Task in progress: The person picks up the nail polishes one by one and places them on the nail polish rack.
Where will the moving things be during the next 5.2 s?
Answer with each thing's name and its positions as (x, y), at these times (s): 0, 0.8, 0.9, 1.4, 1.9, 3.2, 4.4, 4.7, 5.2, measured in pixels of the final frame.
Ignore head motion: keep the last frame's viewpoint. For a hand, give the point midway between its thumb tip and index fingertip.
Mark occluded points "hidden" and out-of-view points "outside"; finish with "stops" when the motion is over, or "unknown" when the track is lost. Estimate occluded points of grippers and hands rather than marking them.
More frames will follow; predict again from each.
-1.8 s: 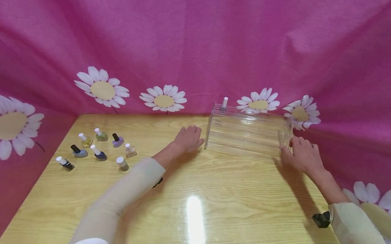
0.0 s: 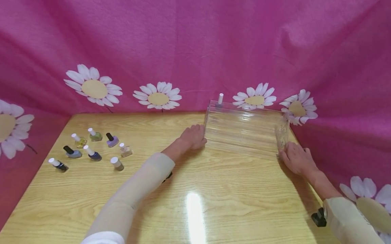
clear acrylic nail polish rack: (246, 128) (246, 128) (245, 128) (241, 128) (234, 128) (213, 128) (206, 128) stops
left hand: (205, 134) (205, 135) (204, 136) (201, 137) (193, 138) (175, 142) (168, 143) (168, 142) (162, 135)
right hand: (282, 151) (282, 150) (282, 150) (279, 149) (272, 148) (252, 143) (244, 142) stops

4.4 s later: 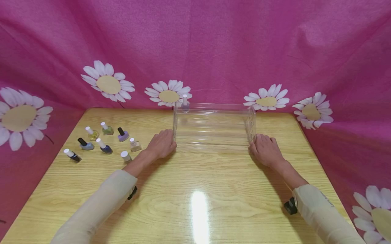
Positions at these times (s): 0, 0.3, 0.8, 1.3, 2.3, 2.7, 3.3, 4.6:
taupe nail polish with wide white cap: (126, 158) (126, 158) (126, 158) (126, 158) (127, 158) (128, 158) (132, 154) (170, 123)
left hand: (176, 141) (176, 140) (171, 132) (142, 138) (133, 157) (135, 156) (140, 151) (175, 123)

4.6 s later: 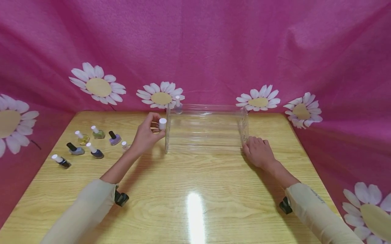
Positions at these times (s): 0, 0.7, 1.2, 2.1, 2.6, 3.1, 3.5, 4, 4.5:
taupe nail polish with wide white cap: (162, 125) (196, 110) (208, 102) (208, 101) (208, 104) stops
left hand: (167, 125) (198, 112) (210, 103) (210, 102) (210, 105) (209, 106) (209, 103) (207, 102) (188, 111)

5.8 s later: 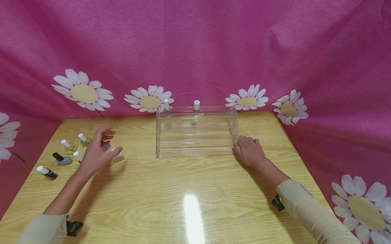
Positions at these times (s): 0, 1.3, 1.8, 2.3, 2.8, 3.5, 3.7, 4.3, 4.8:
pale pink nail polish with white cap: (118, 157) (118, 157) (118, 155) (121, 153) (127, 148) (143, 138) (150, 134) (178, 120) (198, 117)
left hand: (124, 137) (122, 150) (123, 151) (127, 150) (132, 145) (148, 135) (155, 132) (181, 120) (200, 117)

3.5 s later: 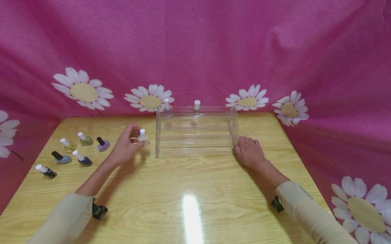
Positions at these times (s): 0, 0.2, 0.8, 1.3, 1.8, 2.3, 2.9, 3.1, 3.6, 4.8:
pale pink nail polish with white cap: (143, 138) (150, 134) (178, 120) (198, 117) (215, 115) (223, 108) (224, 105) (224, 104) (225, 108) (225, 108)
left hand: (148, 135) (155, 131) (181, 120) (200, 116) (218, 115) (225, 109) (225, 106) (225, 105) (226, 108) (224, 102)

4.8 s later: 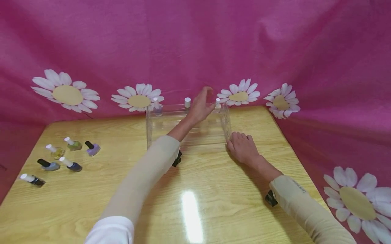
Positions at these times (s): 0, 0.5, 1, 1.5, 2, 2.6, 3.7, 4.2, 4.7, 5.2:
left hand: (215, 98) (207, 103) (176, 118) (137, 132) (104, 143) (74, 156) (78, 158) stops

